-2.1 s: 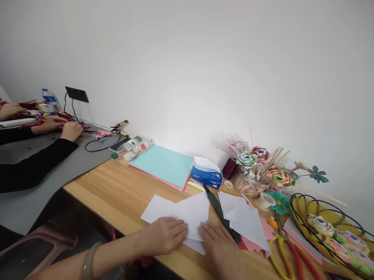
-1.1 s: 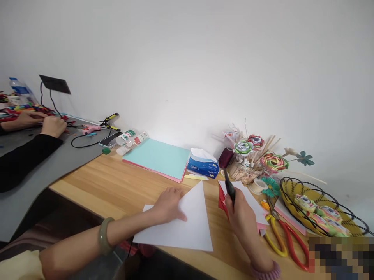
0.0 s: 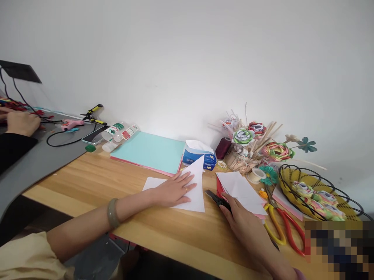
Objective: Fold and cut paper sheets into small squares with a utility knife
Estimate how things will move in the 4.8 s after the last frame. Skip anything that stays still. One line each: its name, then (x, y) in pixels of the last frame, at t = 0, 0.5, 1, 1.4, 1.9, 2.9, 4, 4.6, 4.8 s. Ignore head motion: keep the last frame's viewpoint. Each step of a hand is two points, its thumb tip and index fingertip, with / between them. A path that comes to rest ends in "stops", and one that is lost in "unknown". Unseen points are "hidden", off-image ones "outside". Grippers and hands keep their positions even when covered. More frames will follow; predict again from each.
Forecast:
black utility knife: (227, 207) (225, 203) (224, 209) (226, 224) (227, 226) (225, 228) (220, 230) (214, 235) (218, 231)
left hand: (190, 202)/(196, 186) (190, 209)/(196, 181) (188, 209)/(197, 181) (188, 209)/(198, 181) (190, 212)/(201, 202) stops
right hand: (223, 205)/(222, 196) (220, 200)/(219, 195) (219, 207)/(213, 199) (221, 223)/(210, 210) (220, 226)/(210, 209) (216, 228)/(211, 210) (211, 230)/(206, 213) (206, 237)/(203, 217) (213, 235)/(209, 215)

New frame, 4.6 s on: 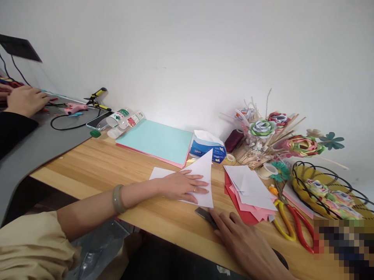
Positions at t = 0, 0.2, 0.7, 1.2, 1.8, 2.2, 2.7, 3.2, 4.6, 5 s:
white paper sheet: (198, 181) (198, 180) (194, 189) (195, 190) (197, 192) (195, 192) (192, 191) stops
black utility knife: (223, 228) (227, 224) (254, 228) (259, 226) (251, 205) (240, 216) (236, 215) (234, 215) stops
right hand: (216, 229)/(212, 209) (222, 228)/(219, 208) (251, 217)/(245, 213) (254, 208)/(251, 213) (251, 200)/(248, 204) (235, 214)/(235, 211) (230, 215)/(230, 207) (228, 217)/(227, 209) (225, 215)/(222, 208) (225, 217)/(223, 207)

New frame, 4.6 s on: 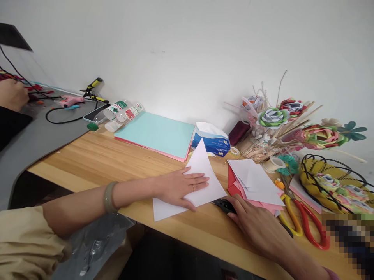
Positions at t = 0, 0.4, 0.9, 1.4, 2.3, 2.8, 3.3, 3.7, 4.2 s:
black utility knife: (235, 210) (237, 210) (235, 211) (233, 211) (230, 213) (228, 213) (225, 215) (223, 216) (220, 217)
left hand: (198, 212)/(212, 185) (198, 213)/(210, 184) (199, 212)/(210, 184) (198, 212)/(212, 185) (198, 213)/(211, 184) (199, 210)/(212, 185) (199, 203)/(211, 185) stops
right hand: (229, 210)/(225, 203) (229, 212)/(227, 202) (230, 214)/(228, 206) (228, 214)/(224, 206) (224, 213)/(220, 206) (222, 214)/(218, 205) (219, 215)/(216, 209) (217, 216)/(215, 210) (214, 218)/(212, 212)

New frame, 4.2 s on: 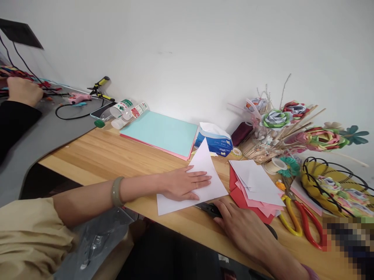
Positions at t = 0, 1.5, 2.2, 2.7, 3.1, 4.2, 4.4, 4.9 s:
black utility knife: (222, 214) (215, 215) (209, 217) (205, 218) (201, 221) (181, 250) (193, 253) (259, 205)
left hand: (201, 200)/(212, 184) (172, 214)/(193, 191) (172, 213)/(194, 192) (172, 213)/(194, 192) (174, 205)/(193, 193) (174, 204)/(192, 191) (174, 200)/(190, 193) (160, 167)/(173, 166)
right hand: (216, 214)/(214, 209) (208, 217)/(206, 209) (202, 219)/(201, 213) (198, 222)/(197, 215) (193, 225)/(193, 217) (172, 259)/(176, 244) (185, 264)/(186, 247) (258, 208)/(258, 205)

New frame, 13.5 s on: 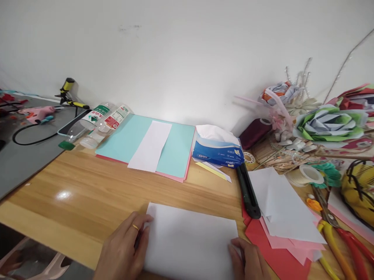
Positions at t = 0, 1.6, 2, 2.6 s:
white paper sheet: (190, 243) (194, 245) (193, 243) (188, 228)
left hand: (146, 226)/(151, 219) (159, 237)/(178, 227) (164, 236)/(173, 228) (170, 232)/(180, 217)

